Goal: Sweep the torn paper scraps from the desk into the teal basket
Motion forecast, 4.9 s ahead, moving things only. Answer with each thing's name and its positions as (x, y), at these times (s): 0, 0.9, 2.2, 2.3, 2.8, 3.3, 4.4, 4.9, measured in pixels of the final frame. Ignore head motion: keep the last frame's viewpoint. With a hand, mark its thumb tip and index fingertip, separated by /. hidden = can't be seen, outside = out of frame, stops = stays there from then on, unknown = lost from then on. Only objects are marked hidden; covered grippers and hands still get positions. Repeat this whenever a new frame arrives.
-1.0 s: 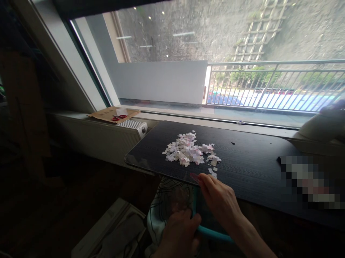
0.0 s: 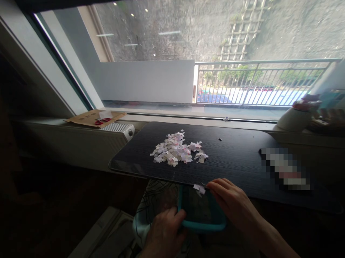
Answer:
translucent pink plastic scraper: (205, 186) (215, 172) (208, 184) (203, 182) (202, 168) (202, 166) (197, 163) (209, 161)
right hand: (213, 189)/(205, 188) (224, 177)/(216, 175) (216, 189)/(208, 188) (212, 186)/(205, 186) (206, 168)/(203, 170) (210, 169)/(208, 173) (205, 167)/(204, 171) (214, 160)/(212, 163)

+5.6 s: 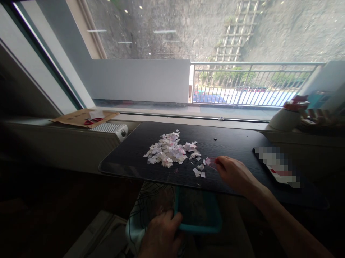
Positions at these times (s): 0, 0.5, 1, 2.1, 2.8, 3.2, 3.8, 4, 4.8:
translucent pink plastic scraper: (213, 163) (199, 162) (194, 164) (191, 163) (186, 165) (187, 166) (206, 168) (210, 170) (208, 166)
right hand: (216, 165)/(215, 168) (206, 163)/(205, 168) (203, 165)/(203, 171) (199, 163)/(200, 168) (194, 165)/(195, 170) (193, 168)/(193, 173) (209, 170)/(209, 175) (216, 168)/(216, 172) (216, 166)/(216, 170)

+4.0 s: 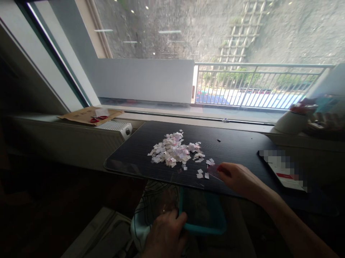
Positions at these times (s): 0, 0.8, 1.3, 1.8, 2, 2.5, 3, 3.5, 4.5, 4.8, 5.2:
translucent pink plastic scraper: (214, 171) (213, 167) (204, 179) (204, 183) (202, 184) (179, 179) (187, 169) (202, 154) (203, 164) (193, 170) (200, 166)
left hand: (179, 233)/(184, 227) (180, 234)/(185, 227) (180, 234)/(184, 228) (180, 233)/(185, 226) (182, 234)/(186, 228) (185, 237)/(188, 230) (183, 238)/(187, 228) (180, 235)/(185, 226) stops
right hand: (221, 169)/(221, 173) (221, 167)/(220, 171) (212, 179)/(210, 184) (215, 189)/(210, 193) (209, 184)/(205, 188) (188, 175)/(187, 180) (193, 170)/(191, 174) (209, 157)/(207, 160) (209, 164)/(207, 168) (199, 170)/(197, 174) (205, 169)/(204, 174)

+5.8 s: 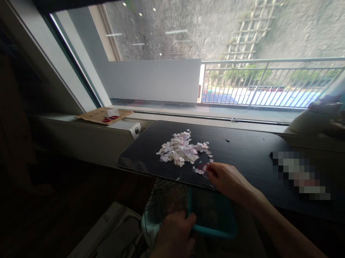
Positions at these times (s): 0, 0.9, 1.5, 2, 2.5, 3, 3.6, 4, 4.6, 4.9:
translucent pink plastic scraper: (204, 168) (197, 167) (227, 170) (226, 171) (227, 172) (226, 171) (214, 165) (220, 169) (218, 159) (210, 164)
right hand: (212, 171)/(214, 178) (200, 171)/(201, 177) (232, 171)/(232, 178) (232, 171)/(232, 178) (232, 173)/(233, 180) (232, 172)/(232, 178) (222, 165)/(219, 169) (225, 169)/(224, 173) (220, 162)/(220, 166) (214, 165)/(213, 170)

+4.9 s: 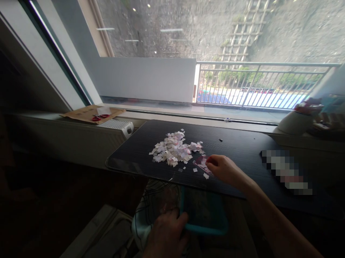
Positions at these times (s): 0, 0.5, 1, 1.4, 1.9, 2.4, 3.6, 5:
translucent pink plastic scraper: (203, 163) (207, 163) (207, 161) (204, 160) (199, 160) (197, 166) (201, 166) (185, 171)
teal plastic basket: (204, 211) (203, 212) (203, 211) (203, 211) (203, 210) (202, 210) (203, 210) (208, 217)
left hand: (180, 233)/(185, 226) (180, 233)/(185, 227) (179, 233)/(185, 227) (180, 233)/(185, 226) (180, 233)/(185, 227) (180, 234)/(184, 226) (181, 234)/(185, 226) (186, 243)/(190, 233)
right hand: (207, 165)/(206, 170) (213, 163)/(213, 168) (212, 164)/(211, 170) (210, 162)/(209, 167) (204, 162)/(206, 168) (204, 166)/(206, 173) (203, 167)/(203, 172) (189, 175)/(189, 181)

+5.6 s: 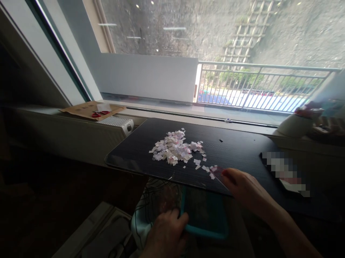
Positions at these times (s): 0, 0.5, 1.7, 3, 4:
translucent pink plastic scraper: (219, 174) (222, 177) (225, 175) (205, 178) (223, 167)
right hand: (222, 175)/(223, 181) (227, 177)/(227, 184) (231, 177)/(233, 185) (209, 180)/(210, 187) (230, 171)/(228, 175)

